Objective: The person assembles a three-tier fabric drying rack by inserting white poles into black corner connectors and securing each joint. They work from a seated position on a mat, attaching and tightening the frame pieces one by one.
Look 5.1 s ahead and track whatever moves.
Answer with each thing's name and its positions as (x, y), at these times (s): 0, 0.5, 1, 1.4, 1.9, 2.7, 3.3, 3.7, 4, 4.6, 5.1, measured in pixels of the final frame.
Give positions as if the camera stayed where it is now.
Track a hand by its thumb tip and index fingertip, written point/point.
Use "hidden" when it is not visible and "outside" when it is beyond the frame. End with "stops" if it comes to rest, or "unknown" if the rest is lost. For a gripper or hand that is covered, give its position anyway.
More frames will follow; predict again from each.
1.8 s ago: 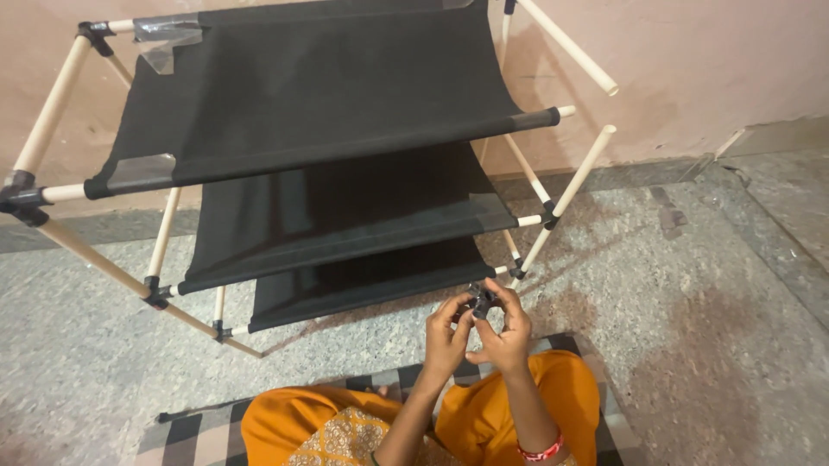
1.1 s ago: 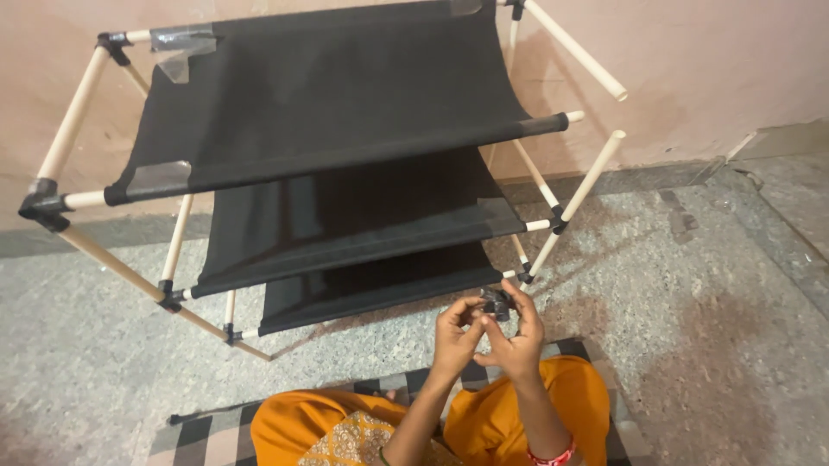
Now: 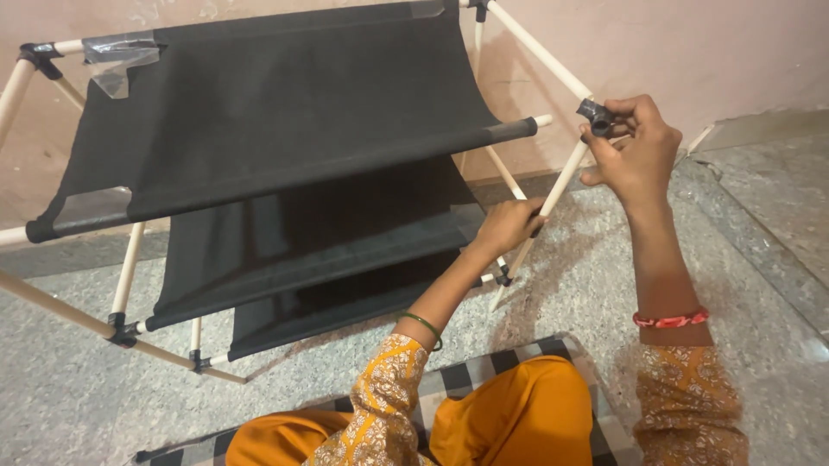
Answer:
three-tier black fabric rack with white poles: (304, 188) (303, 183) (309, 185) (309, 183) (312, 184) (311, 184) (316, 184) (319, 180) (320, 179) (328, 181) (321, 182)
left hand: (546, 220)/(546, 210) (544, 219)/(544, 210) (544, 218)/(541, 211) (548, 223)/(548, 203) (550, 223)/(544, 212) (548, 225)/(545, 214) (530, 212)/(533, 202) (535, 120)/(527, 115) (544, 119)/(536, 119) (561, 133)/(552, 121) (566, 140)/(551, 125)
right hand: (584, 124)/(607, 109) (580, 125)/(601, 118) (577, 130)/(599, 116) (566, 146)/(606, 109) (586, 144)/(595, 133) (594, 136)/(567, 127) (594, 137)/(573, 140) (586, 135)/(571, 138) (599, 134)/(573, 141) (597, 133)/(574, 136) (594, 132)/(581, 126)

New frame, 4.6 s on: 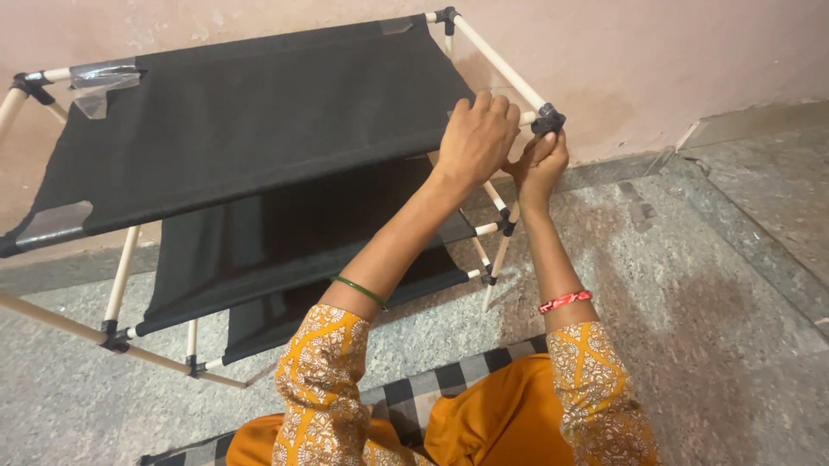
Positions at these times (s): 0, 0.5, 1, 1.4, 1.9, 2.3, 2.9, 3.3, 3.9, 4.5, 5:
left hand: (512, 131)/(502, 120) (517, 138)/(502, 124) (521, 135)/(504, 126) (524, 132)/(505, 128) (535, 133)/(520, 115) (532, 134)/(513, 128) (511, 135)/(495, 129) (508, 138)/(495, 134) (509, 135)/(495, 130) (516, 133)/(498, 132) (505, 133)/(497, 132)
right hand: (550, 129)/(531, 134) (547, 129)/(537, 124) (547, 128)/(535, 126) (541, 128)/(533, 124) (523, 130)/(525, 123) (510, 136)/(521, 132) (527, 131)/(539, 124) (515, 127)/(520, 136) (532, 142)/(521, 119) (551, 99)/(549, 100) (550, 105)/(523, 108)

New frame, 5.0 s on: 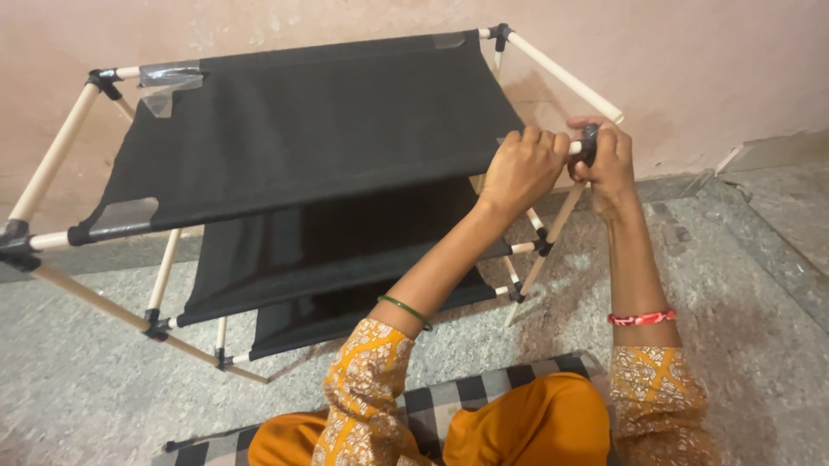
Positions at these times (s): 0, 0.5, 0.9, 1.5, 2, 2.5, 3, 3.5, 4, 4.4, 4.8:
three-tier black fabric rack with white poles: (328, 199) (324, 197) (322, 194) (328, 199) (324, 200) (320, 195) (324, 198) (327, 199) (335, 199) (340, 199) (351, 188)
left hand: (554, 151)/(546, 150) (554, 152)/(548, 149) (591, 155)/(566, 142) (580, 153)/(567, 150) (569, 152)/(563, 136) (583, 158)/(553, 136) (589, 149)/(567, 144) (576, 156)/(572, 133) (538, 150)/(531, 147) (541, 150)/(536, 147) (529, 184)/(541, 140)
right hand: (603, 127)/(573, 128) (620, 123)/(576, 120) (642, 132)/(579, 113) (623, 143)/(589, 119) (619, 135)/(584, 119) (628, 144)/(587, 117) (611, 170)/(590, 124) (623, 159)/(593, 125) (632, 143)/(592, 122) (614, 132)/(589, 120) (614, 130)/(597, 120)

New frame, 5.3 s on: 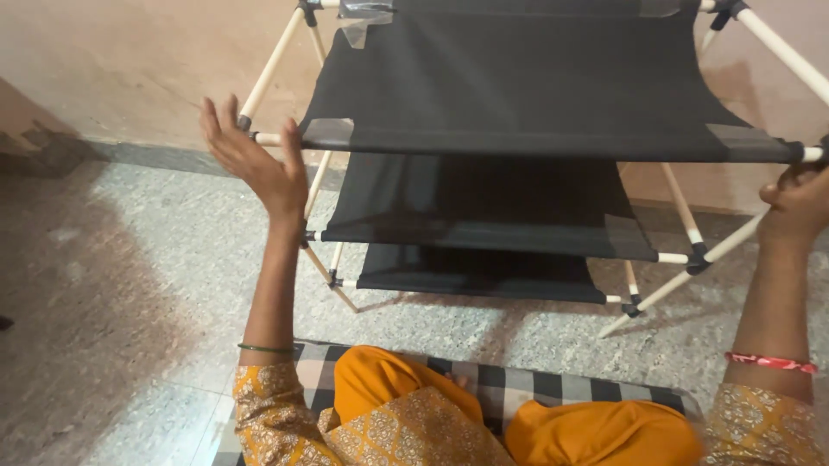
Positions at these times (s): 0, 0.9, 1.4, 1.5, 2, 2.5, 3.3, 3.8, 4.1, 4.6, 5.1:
black corner connector: (825, 149) hidden hidden hidden outside outside (821, 166) (808, 170) (819, 170) stops
three-tier black fabric rack with white poles: (499, 160) (499, 163) (494, 160) (494, 160) (493, 158) (489, 155) (491, 161) (482, 159) (489, 160) (481, 162) (476, 161)
left hand: (289, 116)/(220, 98) (269, 118)/(234, 97) (273, 114)/(248, 99) (276, 112)/(249, 101) (272, 118)/(247, 97) (267, 114)/(243, 97) (254, 136)/(232, 112) (495, 134)/(489, 83) (796, 124)/(818, 113) (815, 120)/(815, 116) (813, 126)/(798, 127)
right hand: (773, 182)/(800, 153) (776, 197)/(809, 177) (755, 198)/(797, 151) (763, 182)/(803, 150) outside outside outside outside outside outside outside

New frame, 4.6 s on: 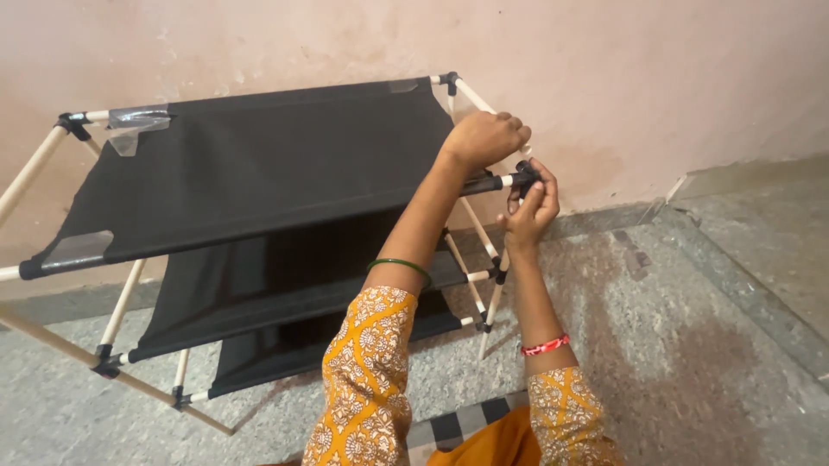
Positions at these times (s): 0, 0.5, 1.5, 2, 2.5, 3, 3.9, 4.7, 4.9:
left hand: (513, 139)/(513, 136) (514, 143)/(508, 145) (509, 142)/(504, 149) (510, 147)/(504, 153) (506, 156)/(510, 156) (515, 160)/(515, 158) (507, 138)/(505, 142) (513, 104)/(502, 108) (513, 136)/(500, 140)
right hand: (538, 179)/(530, 160) (535, 181)/(534, 171) (532, 182)/(533, 176) (531, 183)/(533, 175) (533, 179)/(535, 170) (531, 176)/(535, 167) (542, 170)/(527, 166) (506, 155)/(497, 142) (543, 139)/(504, 142)

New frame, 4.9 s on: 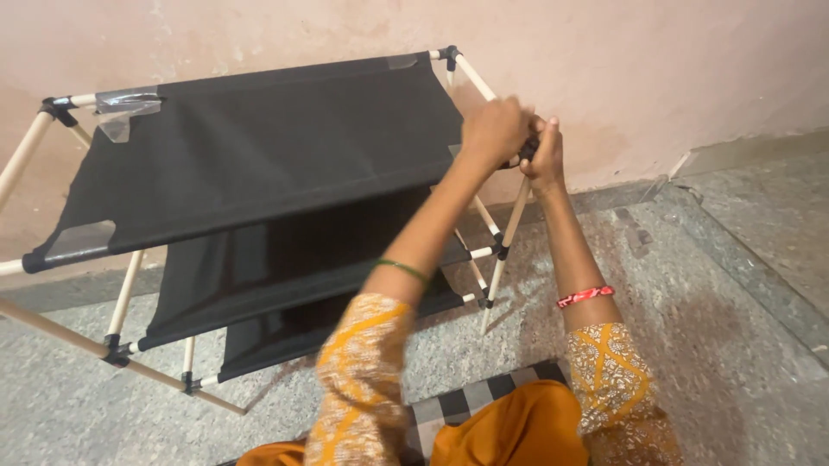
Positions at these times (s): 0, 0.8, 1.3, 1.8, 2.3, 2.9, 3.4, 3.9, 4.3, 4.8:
left hand: (525, 115)/(512, 120) (531, 170)/(493, 163) (532, 163)/(495, 161) (531, 162)/(491, 164) (535, 165)/(490, 169) (522, 158)/(494, 160) (530, 170)/(490, 166) stops
right hand: (557, 119)/(515, 122) (508, 118)/(502, 122) (517, 114)/(505, 123) (566, 121)/(507, 118) (531, 169)/(521, 144) (517, 162)/(508, 122) (528, 168)/(519, 142) (529, 177)/(515, 136) (528, 177)/(512, 131) (531, 155)/(520, 135)

